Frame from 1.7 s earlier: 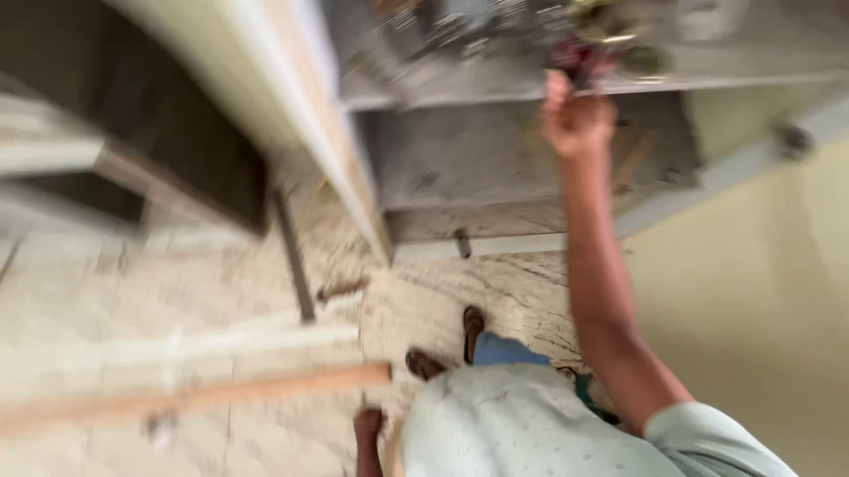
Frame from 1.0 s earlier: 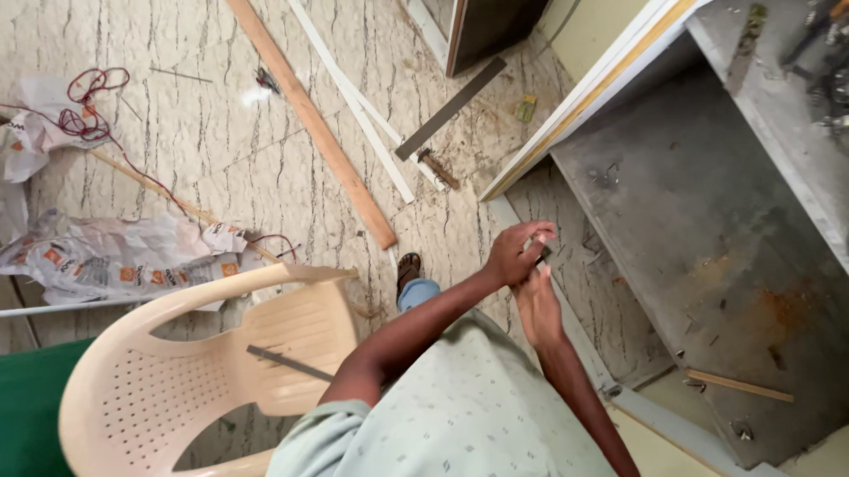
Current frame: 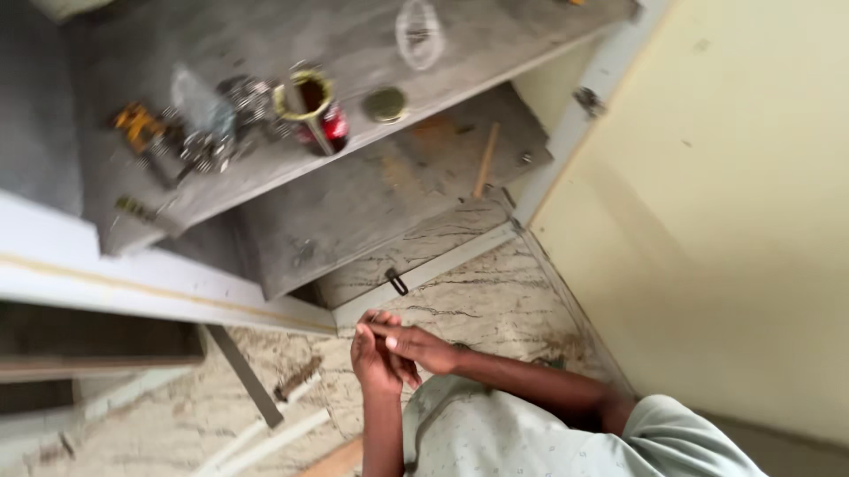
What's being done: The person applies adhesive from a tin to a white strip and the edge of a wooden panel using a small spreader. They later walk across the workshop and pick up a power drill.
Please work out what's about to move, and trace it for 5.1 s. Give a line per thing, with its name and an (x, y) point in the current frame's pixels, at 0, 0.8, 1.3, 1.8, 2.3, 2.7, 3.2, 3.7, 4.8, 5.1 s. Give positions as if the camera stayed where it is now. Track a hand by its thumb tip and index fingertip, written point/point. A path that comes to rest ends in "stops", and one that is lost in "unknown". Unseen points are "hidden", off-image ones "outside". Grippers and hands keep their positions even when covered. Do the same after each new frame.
left hand: (361, 326)/(375, 316) (387, 327)/(409, 338) (373, 330)/(395, 363) (393, 329)/(394, 313) (358, 330)/(339, 307) (379, 350)/(360, 325) (372, 370)/(396, 368) (339, 408)/(366, 393) outside outside
right hand: (392, 343)/(368, 333) (412, 391)/(412, 346) (424, 408)/(422, 376) (414, 390)/(407, 348) (417, 415)/(386, 369) (417, 397)/(388, 368) (415, 426)/(400, 385) (400, 433)/(389, 410) outside/(350, 474) outside/(313, 476)

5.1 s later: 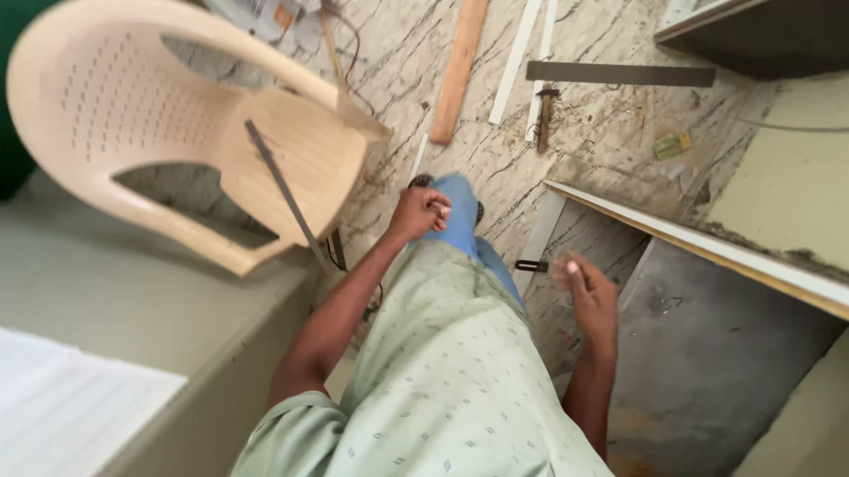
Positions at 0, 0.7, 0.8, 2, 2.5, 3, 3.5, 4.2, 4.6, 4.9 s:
teal corded power drill: outside outside outside outside outside outside outside (357, 254) (368, 283) (334, 292)
left hand: (448, 211)/(452, 210) (479, 87)/(483, 99) (476, 75)/(479, 88) outside (486, 53)/(489, 56) (445, 250)/(445, 253) (401, 238)/(385, 253) (365, 255)/(365, 264) (379, 275)/(381, 281) (345, 282)/(349, 284)
right hand: (575, 267)/(571, 254) (577, 166)/(586, 165) (561, 151)/(570, 153) (552, 116)/(549, 126) (577, 129)/(576, 135) (594, 201)/(593, 206) (665, 211)/(675, 216) (603, 183)/(606, 183) (450, 130)/(450, 125) (353, 104)/(347, 103)

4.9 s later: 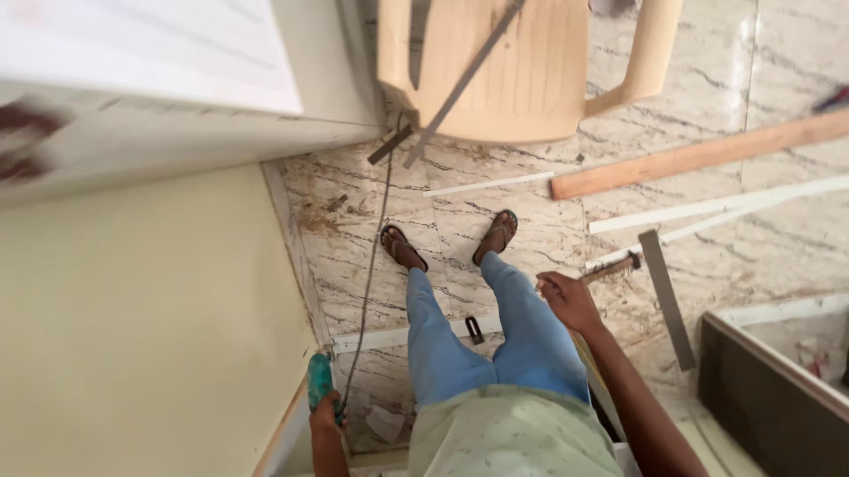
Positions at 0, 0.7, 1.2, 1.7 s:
teal corded power drill: (320, 380) (228, 426) outside outside
left hand: (339, 385)/(340, 390) (236, 475)/outside outside unknown
right hand: (545, 285)/(540, 277) (397, 273)/(394, 268) outside unknown

